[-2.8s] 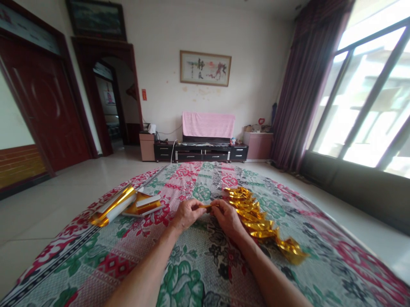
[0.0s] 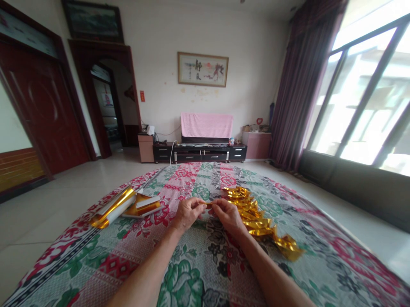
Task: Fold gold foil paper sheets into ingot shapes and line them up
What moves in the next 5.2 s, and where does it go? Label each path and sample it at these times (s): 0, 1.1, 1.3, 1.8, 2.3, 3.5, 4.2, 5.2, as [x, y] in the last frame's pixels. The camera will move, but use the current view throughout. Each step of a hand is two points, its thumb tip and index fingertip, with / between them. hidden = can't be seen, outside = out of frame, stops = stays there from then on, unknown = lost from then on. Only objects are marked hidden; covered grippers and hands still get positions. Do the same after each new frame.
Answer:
right hand: [213, 205]/[211, 206] [212, 206]/[211, 207] [212, 206]/[210, 207] [213, 205]/[209, 211] [213, 205]/[209, 212] [212, 206]/[210, 216] [212, 205]/[207, 210] [204, 213]/[204, 207]

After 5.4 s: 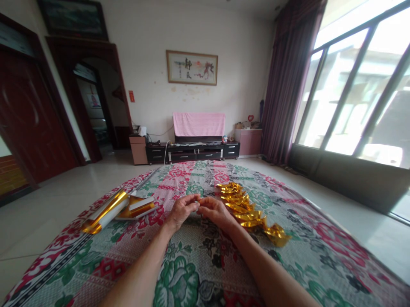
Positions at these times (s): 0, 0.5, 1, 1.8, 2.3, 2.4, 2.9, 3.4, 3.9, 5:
right hand: [198, 208]/[197, 205] [200, 206]/[197, 206] [201, 206]/[198, 206] [204, 209]/[197, 206] [206, 203]/[202, 201] stops

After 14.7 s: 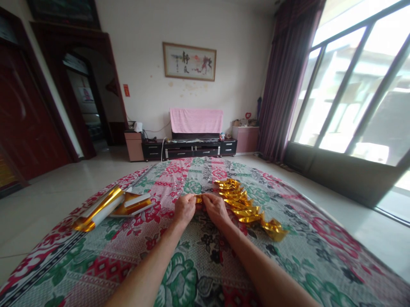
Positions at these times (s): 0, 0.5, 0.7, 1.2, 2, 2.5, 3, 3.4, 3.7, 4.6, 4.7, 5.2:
small folded gold foil paper: [199, 199] [199, 199] [199, 199] [198, 195] [198, 194] [200, 193] [198, 193] [196, 194] [194, 193] [232, 211] [241, 217] [252, 225]
left hand: [194, 198]/[199, 196] [194, 198]/[199, 196] [194, 198]/[199, 196] [193, 195]/[198, 194] [190, 191]/[193, 188] [192, 197]/[195, 195] [191, 198]/[193, 196] [190, 198]/[191, 195] [190, 197]/[190, 195] [226, 214]/[230, 213] [235, 217]/[241, 215] [243, 227]/[250, 226]
right hand: [204, 196]/[199, 197] [204, 196]/[200, 202] [203, 196]/[200, 202] [206, 203]/[200, 194] [202, 198]/[199, 201] [203, 198]/[199, 199] [204, 200]/[198, 198] [205, 203]/[198, 199] [206, 207]/[200, 197] [249, 201]/[241, 193] [258, 202]/[250, 195] [273, 206]/[267, 198]

